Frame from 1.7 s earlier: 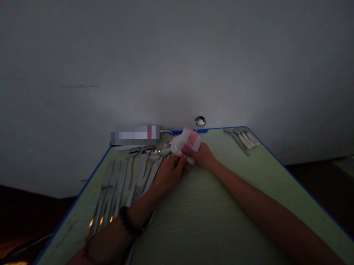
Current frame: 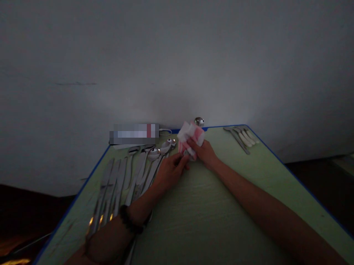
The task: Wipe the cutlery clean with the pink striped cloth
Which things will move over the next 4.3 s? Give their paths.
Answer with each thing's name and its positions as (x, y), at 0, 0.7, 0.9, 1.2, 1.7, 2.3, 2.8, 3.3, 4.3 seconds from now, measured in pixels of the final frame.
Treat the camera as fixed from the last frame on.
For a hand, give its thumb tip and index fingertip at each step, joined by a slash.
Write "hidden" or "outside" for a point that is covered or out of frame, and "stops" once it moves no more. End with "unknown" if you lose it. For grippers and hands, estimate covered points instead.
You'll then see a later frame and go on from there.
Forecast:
round steel spoon: (198, 124) (197, 123) (197, 123) (197, 123) (196, 121) (196, 122) (195, 122) (192, 121) (190, 122)
right hand: (189, 142)/(188, 146) (189, 142)/(188, 146) (187, 145)/(188, 148) (184, 148)/(187, 149) (188, 144)/(187, 146) (186, 146)/(186, 148) stops

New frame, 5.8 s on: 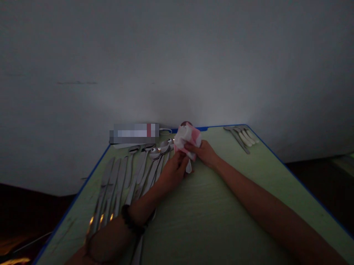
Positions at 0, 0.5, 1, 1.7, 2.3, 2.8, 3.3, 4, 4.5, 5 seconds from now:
pink and white striped cloth: (187, 139) (196, 134) (192, 137) (200, 132) (197, 139) (198, 137) (196, 138) (198, 142) (199, 143) (204, 140)
right hand: (187, 148)/(186, 148) (199, 134)/(197, 133) (192, 144)/(192, 138) (203, 131)/(200, 132) (202, 136)/(199, 132) (206, 135)/(203, 131) (203, 133)/(202, 130) (210, 131)/(205, 133) (212, 131)/(204, 131) (213, 126)/(207, 131)

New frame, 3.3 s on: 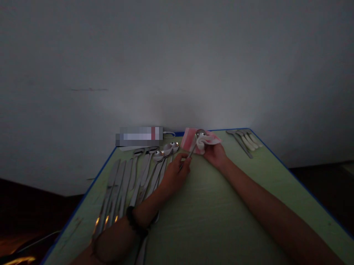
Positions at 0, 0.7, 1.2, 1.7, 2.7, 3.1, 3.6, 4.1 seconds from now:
pink and white striped cloth: (199, 141) (201, 146) (202, 147) (207, 143) (197, 144) (197, 141) (200, 138) (196, 141)
round steel spoon: (193, 149) (194, 148) (195, 150) (197, 151) (194, 161) (194, 158) (196, 156) (197, 160)
left hand: (191, 160)/(191, 161) (190, 160)/(191, 161) (192, 162)/(192, 162) (193, 163)/(193, 163) (196, 168)/(196, 169) (195, 166)/(195, 168) (196, 166)/(196, 166) (197, 167)/(192, 178)
right hand: (206, 137)/(206, 133) (213, 135)/(208, 137) (215, 135)/(207, 135) (216, 130)/(210, 135) (205, 136)/(199, 141) (199, 141)/(198, 140) (208, 134)/(201, 138) (199, 140)/(197, 140)

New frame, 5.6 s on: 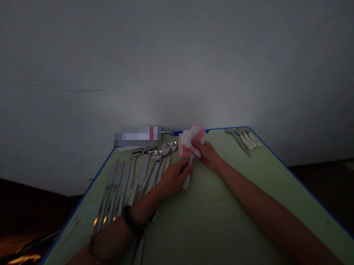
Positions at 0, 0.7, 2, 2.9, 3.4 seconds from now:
left hand: (193, 166)/(190, 174) (187, 167)/(193, 174) (188, 167)/(190, 174) (192, 167)/(191, 176) (194, 167)/(196, 169)
right hand: (193, 142)/(191, 141) (192, 142)/(191, 143) (192, 143)/(190, 144) (194, 141)/(191, 144) (204, 135)/(199, 138)

